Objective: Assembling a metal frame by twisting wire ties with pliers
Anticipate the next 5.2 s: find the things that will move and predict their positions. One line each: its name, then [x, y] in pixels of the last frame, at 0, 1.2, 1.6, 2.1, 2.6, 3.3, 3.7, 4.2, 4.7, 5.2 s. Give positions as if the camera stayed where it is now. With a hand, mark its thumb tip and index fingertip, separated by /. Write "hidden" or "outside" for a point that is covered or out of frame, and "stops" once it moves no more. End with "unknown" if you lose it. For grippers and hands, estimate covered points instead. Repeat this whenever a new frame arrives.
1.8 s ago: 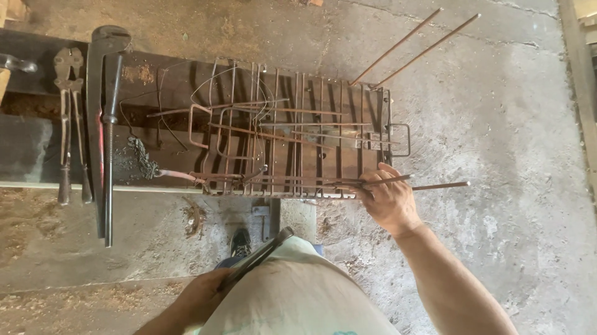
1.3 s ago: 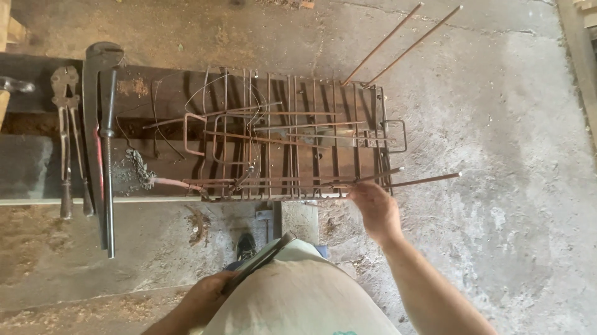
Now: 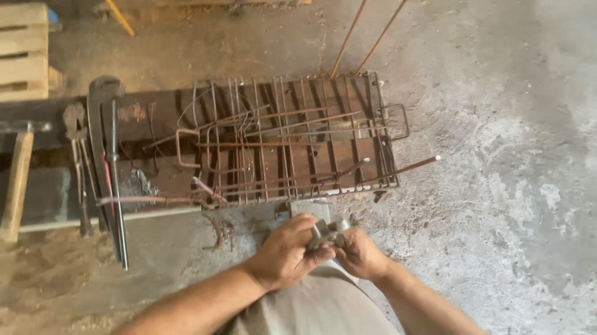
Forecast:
steel end-cutting pliers: [328, 236] [317, 225] [314, 218] [312, 209] [307, 210] [302, 217] stops
left hand: [330, 256]/[321, 254] [323, 228]/[307, 239] [316, 225]/[308, 229] [307, 223]/[305, 223] [298, 228]/[299, 208] [277, 252]/[283, 244] [273, 241]/[282, 225] [271, 240]/[279, 227] [274, 239]/[280, 231] [286, 243]/[280, 246]
right hand: [324, 247]/[321, 253] [310, 248]/[310, 260] [318, 229]/[310, 206] [307, 212]/[307, 198] [306, 208]/[307, 196] [299, 210]/[305, 196] [299, 206]/[306, 197] stops

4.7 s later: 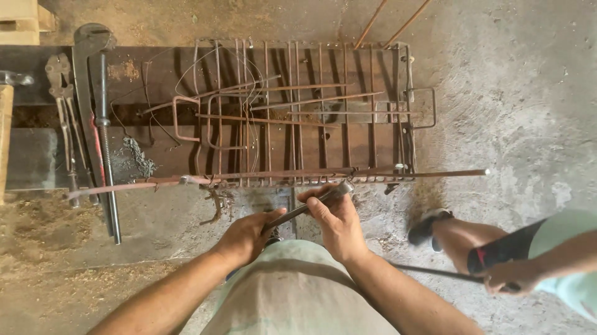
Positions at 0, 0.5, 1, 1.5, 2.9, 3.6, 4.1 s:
steel end-cutting pliers: [308, 206] [308, 207] [311, 207] [305, 225] [270, 253] [355, 237] [358, 207]
left hand: [276, 231]/[283, 221] [288, 235]/[282, 236] [291, 229]/[278, 239] [282, 251]/[293, 241] [242, 275]/[255, 260] [353, 246]/[353, 228] [380, 208]/[369, 214]
right hand: [308, 198]/[314, 190] [308, 200]/[313, 191] [310, 198]/[314, 189] [317, 213]/[307, 215] [311, 252]/[308, 220] [358, 251]/[353, 231] [361, 225]/[362, 217]

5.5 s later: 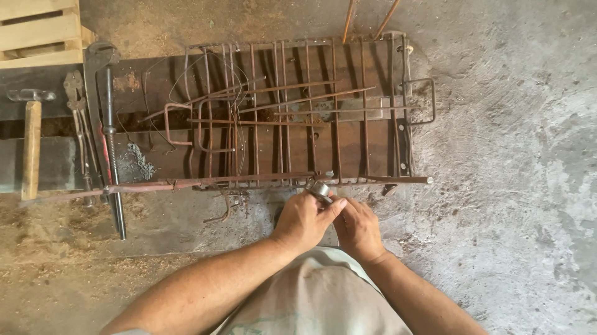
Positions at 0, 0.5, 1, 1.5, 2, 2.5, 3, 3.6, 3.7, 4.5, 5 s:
steel end-cutting pliers: [328, 201] [331, 202] [335, 204] [337, 205] [329, 227] [244, 246] [204, 255] [208, 253] [212, 252] [210, 260] [198, 261]
left hand: [344, 202]/[331, 202] [346, 203]/[338, 197] [348, 204]/[340, 198] [351, 203]/[343, 200] [329, 224]/[327, 229] [263, 253]/[263, 245] [216, 261]/[219, 260] [218, 261]/[220, 258] [220, 258]/[222, 258] [219, 267]/[223, 261] [209, 270]/[207, 271]
right hand: [337, 211]/[333, 202] [333, 210]/[334, 196] [334, 227]/[339, 213] [340, 224]/[346, 221] [339, 244]/[350, 255] [320, 197]/[333, 171] [304, 204]/[297, 212] [311, 211]/[308, 209] [300, 212]/[314, 190] [304, 191]/[314, 180] [306, 190]/[319, 179]

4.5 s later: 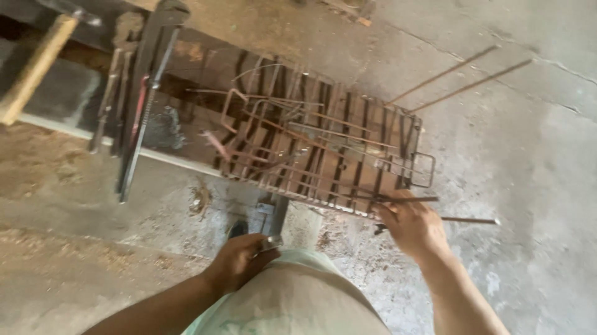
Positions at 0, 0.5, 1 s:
steel end-cutting pliers: [265, 245] [247, 243] [217, 227]
left hand: [277, 254]/[276, 249] [260, 255]/[253, 255] [223, 239]/[229, 231]

